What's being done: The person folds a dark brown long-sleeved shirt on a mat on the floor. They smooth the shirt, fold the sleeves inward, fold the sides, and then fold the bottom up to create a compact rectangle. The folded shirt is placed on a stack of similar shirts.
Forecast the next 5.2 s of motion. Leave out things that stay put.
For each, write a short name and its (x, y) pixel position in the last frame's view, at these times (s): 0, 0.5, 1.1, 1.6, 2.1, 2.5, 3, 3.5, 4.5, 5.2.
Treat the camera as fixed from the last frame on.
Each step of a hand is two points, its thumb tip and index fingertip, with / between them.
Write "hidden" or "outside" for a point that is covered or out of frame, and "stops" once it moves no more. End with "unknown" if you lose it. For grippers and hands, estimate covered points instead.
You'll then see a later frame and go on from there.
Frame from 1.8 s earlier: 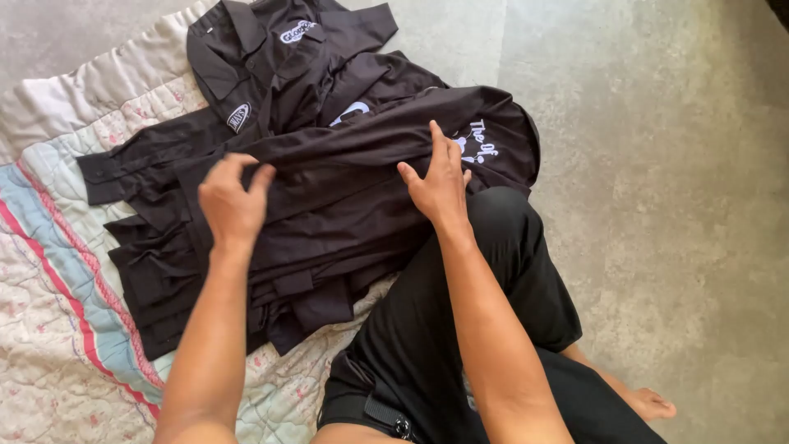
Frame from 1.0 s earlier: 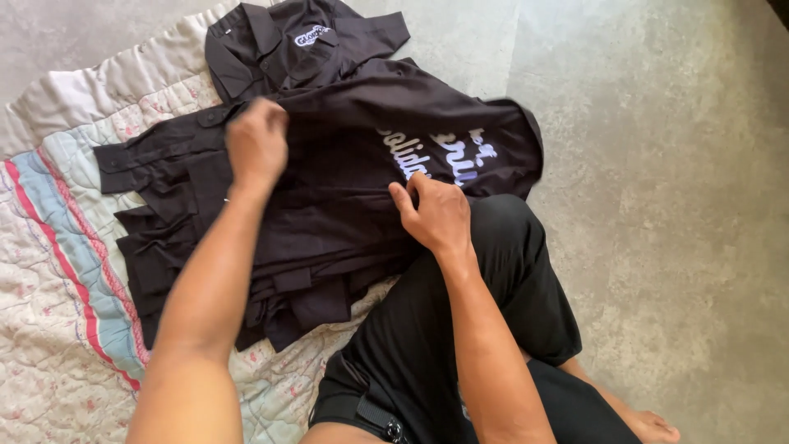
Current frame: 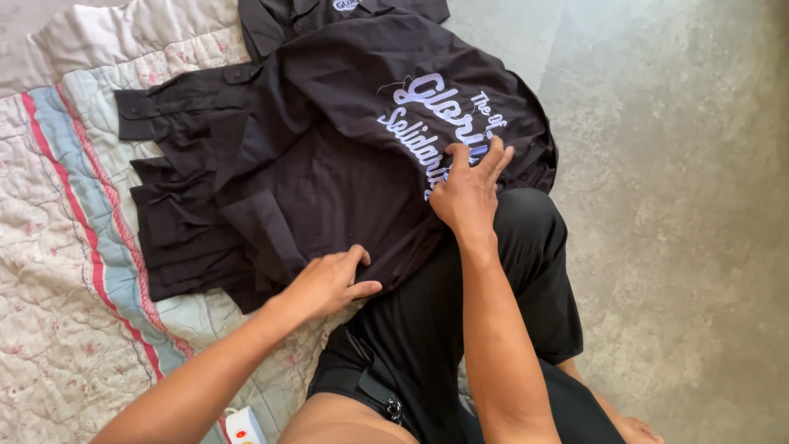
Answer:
dark brown long-sleeved shirt with white lettering: (370, 154) (375, 159) (372, 155) (373, 155) (372, 160) (392, 161) (530, 139) (653, 259) (652, 315) (694, 343)
left hand: (376, 286)/(364, 265) (343, 271)/(320, 259) (313, 281)/(314, 268) (336, 263)/(329, 256) (307, 300)/(311, 281) (330, 251)/(335, 237) (456, 150)/(450, 137) (606, 223)/(601, 216) (578, 287)/(616, 290) (582, 274)/(566, 267)
right hand: (443, 187)/(451, 159) (495, 187)/(491, 154) (467, 169)/(447, 155) (419, 181)/(461, 142) (489, 139)/(492, 167) (556, 143)/(556, 133) (677, 201)/(678, 198) (729, 371)/(736, 365) (651, 367)/(666, 342) (700, 383)/(716, 394)

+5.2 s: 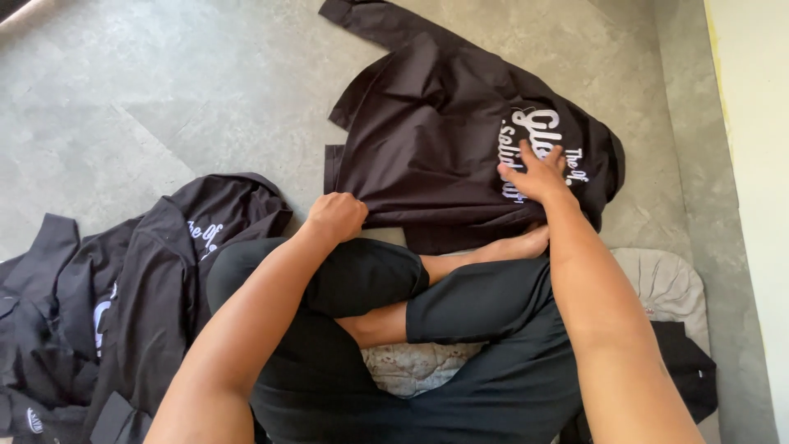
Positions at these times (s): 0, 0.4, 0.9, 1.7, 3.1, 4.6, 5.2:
dark brown long-sleeved shirt with white lettering: (462, 148) (452, 142) (448, 134) (439, 120) (441, 120) (433, 148) (434, 139)
left hand: (360, 214)/(352, 222) (371, 231)/(366, 196) (355, 216)/(349, 205) (331, 201)/(333, 203) (291, 164)/(285, 160) (333, 220)/(309, 212) (353, 120)/(342, 85)
right hand: (496, 165)/(525, 145) (464, 189)/(483, 155) (465, 208)/(483, 159) (492, 220)/(504, 167) (567, 167)/(575, 164) (569, 195)/(588, 196) (557, 101)/(551, 87)

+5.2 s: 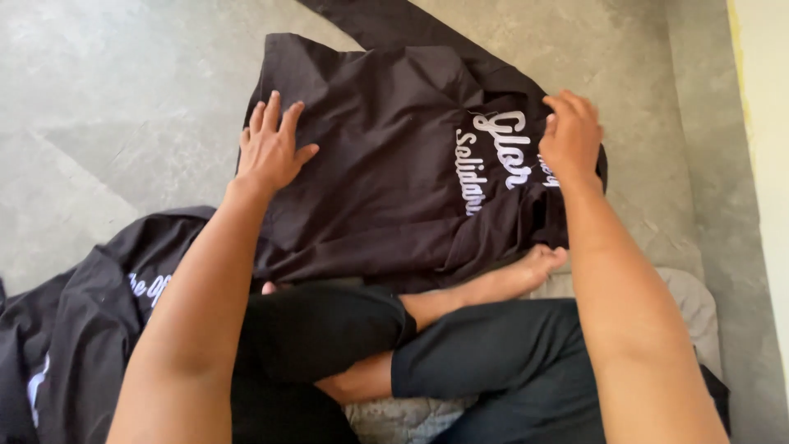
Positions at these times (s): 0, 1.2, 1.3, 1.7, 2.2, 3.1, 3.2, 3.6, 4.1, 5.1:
dark brown long-sleeved shirt with white lettering: (413, 160) (409, 157) (414, 157) (409, 152) (407, 136) (406, 145) (406, 146) (406, 144) (410, 142) (414, 130)
left hand: (314, 150)/(298, 108) (218, 54)/(201, 41) (269, 64)/(241, 41) (335, 151)/(322, 103) (330, 138)/(310, 89) (303, 258)/(292, 230) (296, 246)/(289, 233) (270, 212)/(269, 204) (267, 216)/(262, 212) (251, 184)/(240, 174)
right hand: (554, 119)/(547, 101) (581, 82)/(600, 61) (552, 89)/(582, 51) (486, 157)/(489, 116) (502, 127)/(504, 103) (562, 220)/(558, 197) (584, 220)/(570, 194) (571, 220)/(589, 184) (567, 206)/(568, 193) (578, 177)/(583, 168)

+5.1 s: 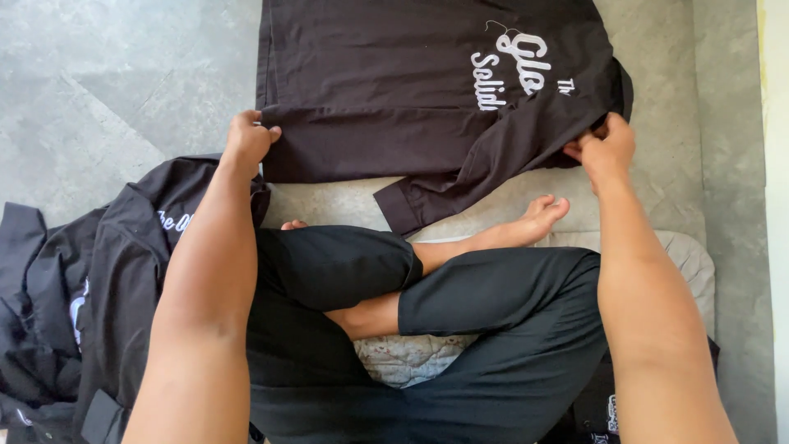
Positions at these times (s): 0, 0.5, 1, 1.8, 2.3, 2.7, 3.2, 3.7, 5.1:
left hand: (272, 127)/(261, 119) (271, 131)/(250, 115) (276, 140)/(254, 126) (275, 155)/(247, 129) (271, 144)/(249, 122) (273, 135)/(246, 122) (275, 116)/(253, 105) (268, 116)/(242, 93) (357, 159)/(343, 102)
right hand: (587, 126)/(593, 118) (587, 137)/(612, 120) (624, 159)/(613, 138) (599, 155)/(623, 138) (590, 156)/(602, 142) (607, 143)/(602, 138) (586, 132)/(592, 125) (587, 122)/(606, 109) (541, 147)/(540, 124)

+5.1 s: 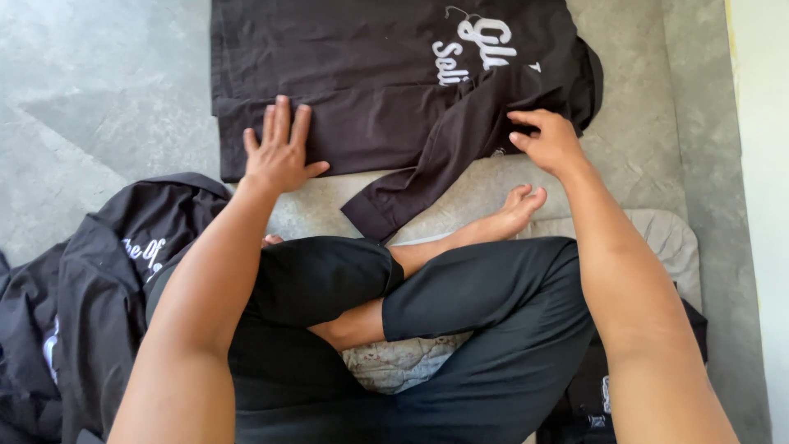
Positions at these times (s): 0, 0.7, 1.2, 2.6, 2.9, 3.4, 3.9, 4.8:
left hand: (325, 166)/(304, 108) (326, 166)/(296, 110) (322, 167)/(292, 112) (327, 167)/(289, 107) (325, 165)/(289, 106) (325, 166)/(289, 105) (274, 114)/(260, 83) (306, 119)/(275, 71)
right hand: (513, 136)/(510, 114) (473, 178)/(496, 138) (562, 124)/(558, 119) (577, 106)/(575, 123) (567, 122)/(567, 89) (557, 108)/(567, 89) (555, 100)/(558, 81) (540, 113)/(546, 105)

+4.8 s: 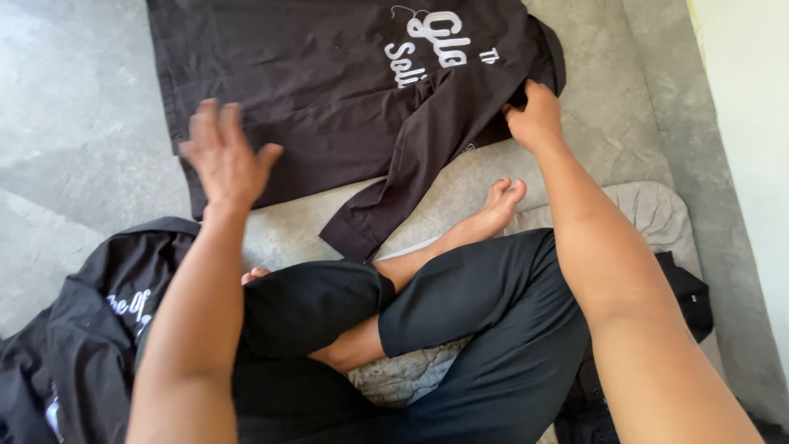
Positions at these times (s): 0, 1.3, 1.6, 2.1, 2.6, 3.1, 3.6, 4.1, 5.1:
dark brown long-sleeved shirt with white lettering: (348, 86) (355, 100) (357, 107) (357, 112) (353, 108) (356, 102) (353, 107) (349, 110) (354, 102)
left hand: (274, 149)/(233, 107) (347, 182)/(336, 171) (369, 230)/(360, 207) (306, 190)/(305, 186) (293, 263)/(284, 223) (301, 251)/(300, 223) (274, 207)/(270, 196) (244, 185)/(236, 173) (224, 189)/(212, 183)
right hand: (509, 106)/(514, 98) (519, 118)/(519, 109) (501, 156)/(498, 135) (510, 149)/(515, 133) (512, 155)/(512, 134) (511, 154)/(509, 133) (517, 141)/(518, 136) (509, 145)/(511, 141) (545, 148)/(543, 145)

